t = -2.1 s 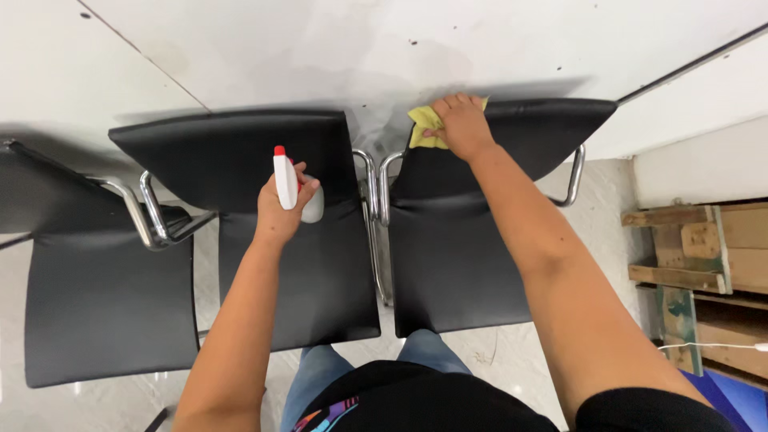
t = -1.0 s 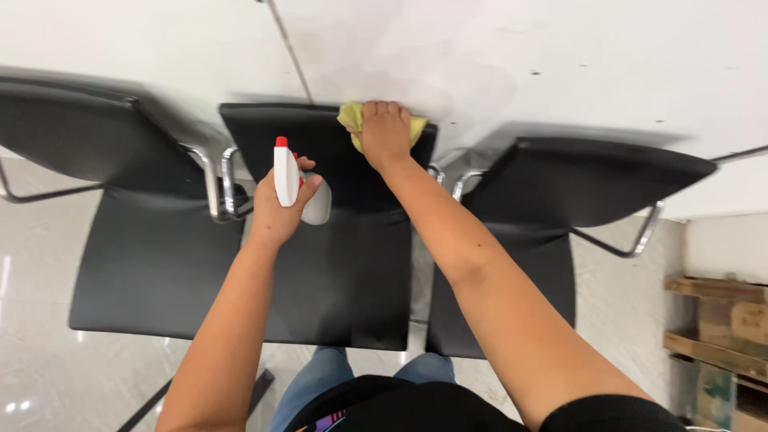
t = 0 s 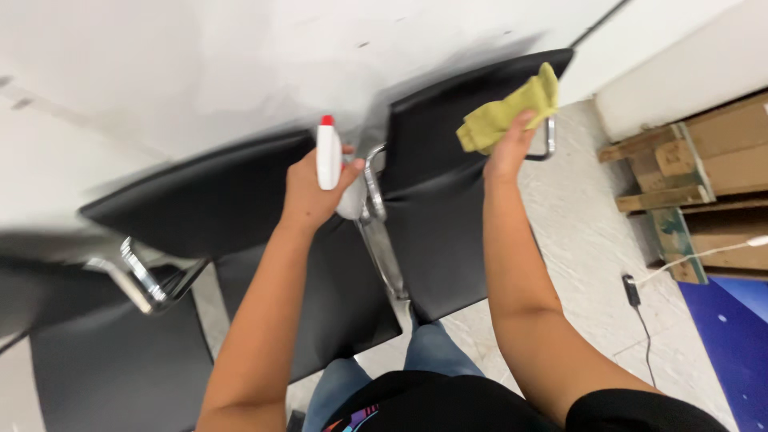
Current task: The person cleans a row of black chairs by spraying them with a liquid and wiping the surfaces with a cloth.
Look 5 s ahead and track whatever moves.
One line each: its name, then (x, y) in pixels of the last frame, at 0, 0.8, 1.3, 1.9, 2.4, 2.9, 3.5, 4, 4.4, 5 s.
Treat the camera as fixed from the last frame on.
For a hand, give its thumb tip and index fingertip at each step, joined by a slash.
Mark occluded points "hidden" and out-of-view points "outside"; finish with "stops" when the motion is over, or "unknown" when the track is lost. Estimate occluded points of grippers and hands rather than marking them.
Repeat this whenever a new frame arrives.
white spray bottle with red nozzle: (335, 168) (377, 155) (375, 159) (373, 167) (368, 154) (369, 150) stops
yellow cleaning cloth: (509, 112) (435, 95) (455, 105) (456, 131) (477, 114) (505, 81) (477, 108) (509, 45) (429, 96) (418, 184)
left hand: (362, 165)/(348, 153) (396, 151)/(383, 119) (394, 163)/(388, 142) (390, 164)/(384, 152) (388, 155)/(380, 139) (387, 152)/(380, 148) stops
right hand: (525, 109)/(525, 95) (392, 111)/(420, 77) (442, 98)/(465, 96) (484, 110)/(487, 123) (490, 110)/(498, 116) (516, 68)/(523, 66) (512, 92)/(510, 86) (535, 61)/(543, 41) (466, 110)/(474, 102) (430, 199)/(427, 191)

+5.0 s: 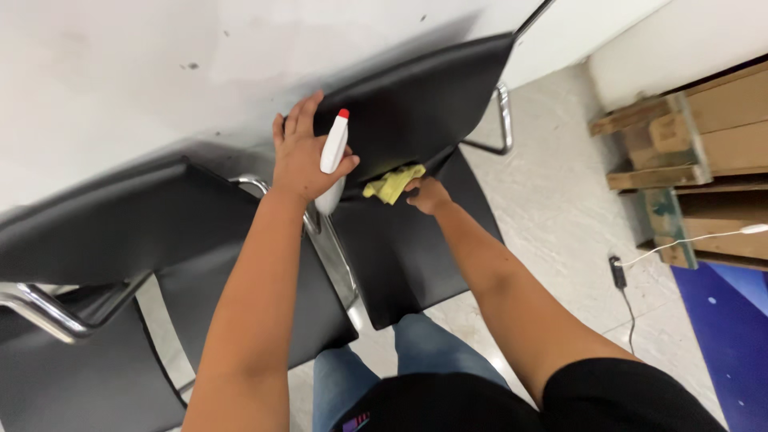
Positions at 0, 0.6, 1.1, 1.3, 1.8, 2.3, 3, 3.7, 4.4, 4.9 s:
white spray bottle with red nozzle: (334, 158) (341, 157) (340, 163) (341, 161) (333, 160) (334, 140) (380, 172) (389, 193) (300, 259) (286, 213)
yellow cleaning cloth: (395, 184) (427, 172) (384, 97) (425, 78) (354, 111) (427, 88) (442, 162) (465, 167) (418, 112) (290, 145)
left hand: (354, 164)/(343, 160) (362, 165)/(350, 157) (359, 168)/(351, 158) (361, 167)/(351, 163) (355, 163)/(346, 155) (356, 125)/(345, 121) (396, 149)/(389, 137) (415, 172)/(405, 154) (320, 238)/(310, 247) (314, 205)/(286, 182)
right hand: (408, 199)/(405, 191) (466, 161)/(467, 151) (369, 122)/(367, 72) (434, 79)/(443, 40) (346, 125)/(335, 92) (412, 100)/(481, 70) (455, 144)/(461, 86) (496, 148)/(485, 106) (409, 115)/(409, 83) (279, 174)/(277, 153)

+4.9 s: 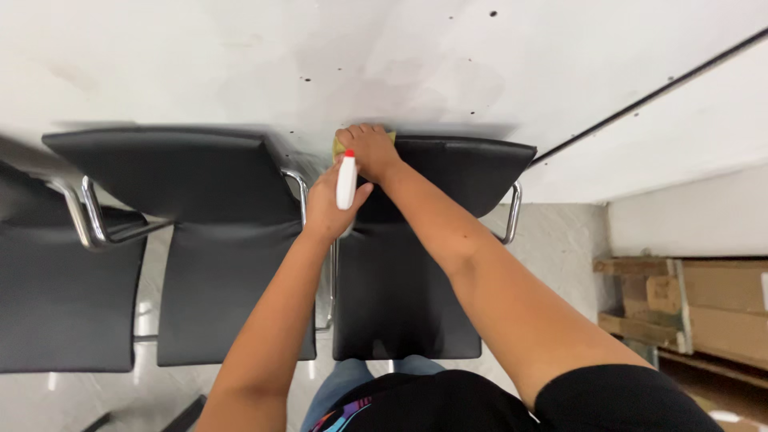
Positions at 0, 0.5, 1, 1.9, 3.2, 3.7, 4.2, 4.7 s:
white spray bottle with red nozzle: (346, 187) (367, 183) (358, 187) (359, 189) (363, 189) (363, 194) (368, 192) (376, 185)
yellow cleaning cloth: (360, 142) (518, 161) (389, 156) (474, 146) (504, 185) (477, 161) (487, 200) (488, 199)
left hand: (370, 187)/(354, 163) (386, 187)/(371, 175) (376, 185)/(372, 158) (376, 179)/(369, 155) (380, 181)/(372, 166) (381, 183)/(373, 160) (386, 187)/(378, 173) (389, 191)/(379, 185)
right hand: (342, 161)/(347, 144) (512, 159)/(510, 136) (368, 155)/(368, 141) (464, 157)/(452, 132) (533, 180)/(518, 157) (497, 150)/(476, 145) (488, 184)/(479, 173) (506, 189)/(494, 182)

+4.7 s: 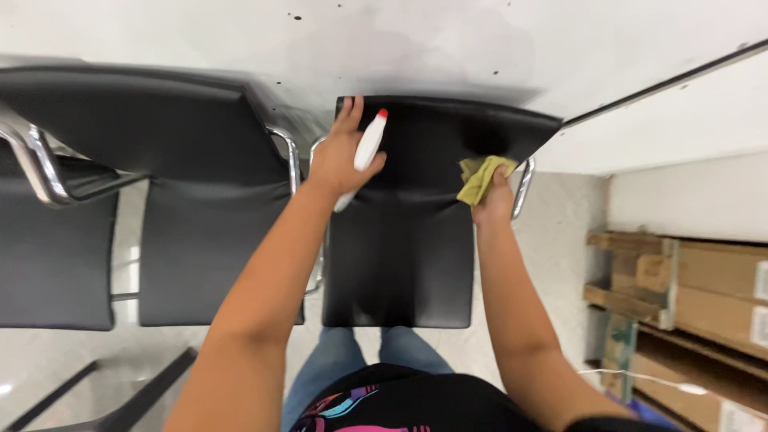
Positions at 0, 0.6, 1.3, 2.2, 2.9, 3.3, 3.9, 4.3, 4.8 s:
white spray bottle with red nozzle: (366, 151) (354, 245) (452, 394) (307, 264) (311, 266) (321, 259) (314, 256) (316, 255) (324, 263)
yellow cleaning cloth: (484, 176) (391, 157) (399, 138) (338, 184) (427, 138) (368, 156) (415, 123) (347, 128) (496, 140)
left hand: (380, 160)/(369, 151) (374, 241)/(353, 220) outside/(461, 356) (321, 250)/(295, 242) (329, 253)/(300, 244) (343, 253)/(309, 239) (335, 247)/(303, 234) (339, 250)/(307, 235) (347, 255)/(320, 236)
right hand: (504, 168)/(493, 158) (407, 176)/(380, 166) (387, 169)/(372, 145) (348, 197)/(325, 186) (427, 159)/(404, 144) (389, 167)/(356, 158) (409, 147)/(416, 107) (343, 148)/(334, 112) (484, 139)/(502, 124)

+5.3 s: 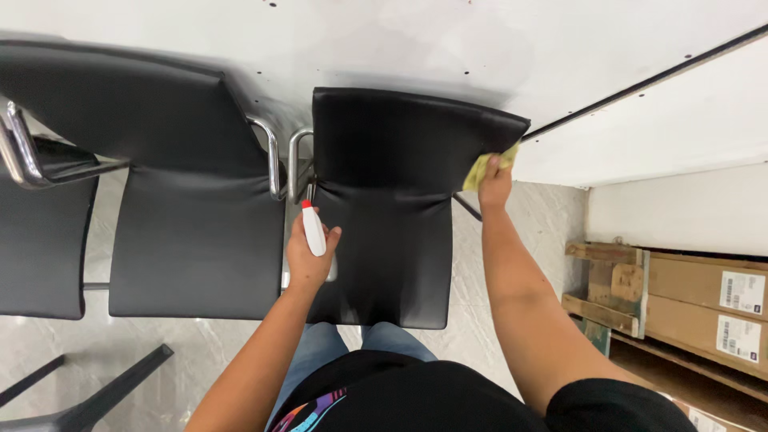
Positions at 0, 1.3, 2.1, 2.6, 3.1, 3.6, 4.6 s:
white spray bottle with red nozzle: (317, 235) (324, 210) (317, 216) (319, 228) (314, 241) (255, 237) (223, 241)
yellow cleaning cloth: (490, 167) (521, 130) (401, 84) (491, 101) (474, 159) (379, 149) (251, 197)
left hand: (339, 229)/(315, 209) (344, 195)/(323, 182) (340, 205)/(316, 191) (345, 228)/(314, 206) (327, 231)/(305, 210) (279, 225)/(253, 209) (243, 247)/(234, 233)
right hand: (494, 156)/(496, 152) (516, 142)/(533, 115) (408, 104)/(380, 84) (470, 125)/(495, 85) (480, 150)/(477, 148) (404, 139)/(373, 115) (291, 180)/(253, 167)

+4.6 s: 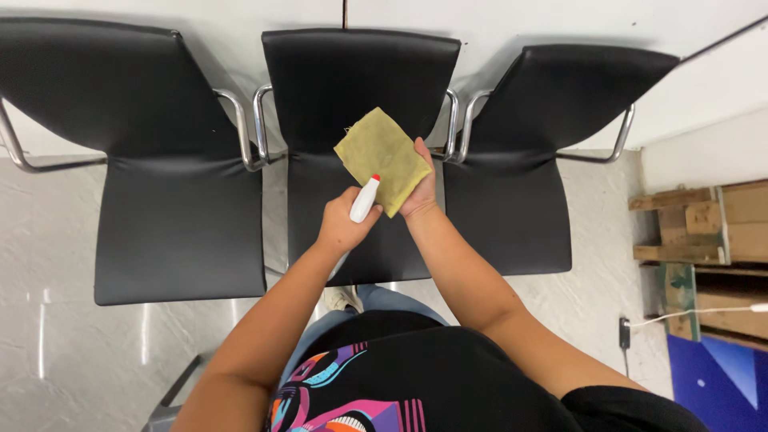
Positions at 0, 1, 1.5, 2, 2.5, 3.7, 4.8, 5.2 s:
white spray bottle with red nozzle: (361, 204) (296, 287) (296, 279) (298, 278) (300, 275) (302, 277) (280, 298) (284, 314)
yellow cleaning cloth: (383, 160) (353, 121) (403, 91) (358, 138) (359, 141) (443, 100) (314, 158) (429, 154)
left hand: (380, 208)/(368, 196) (316, 277)/(296, 263) (314, 267)/(293, 254) (315, 267)/(294, 255) (319, 267)/(298, 253) (322, 270)/(307, 251) (300, 291)/(287, 272) (300, 305)/(286, 289)
right hand: (420, 138)/(383, 130) (367, 145)/(338, 136) (392, 123)/(378, 97) (383, 135)/(364, 115) (369, 155)/(341, 151) (431, 102)/(460, 90) (279, 165)/(300, 153) (347, 101)/(346, 118)

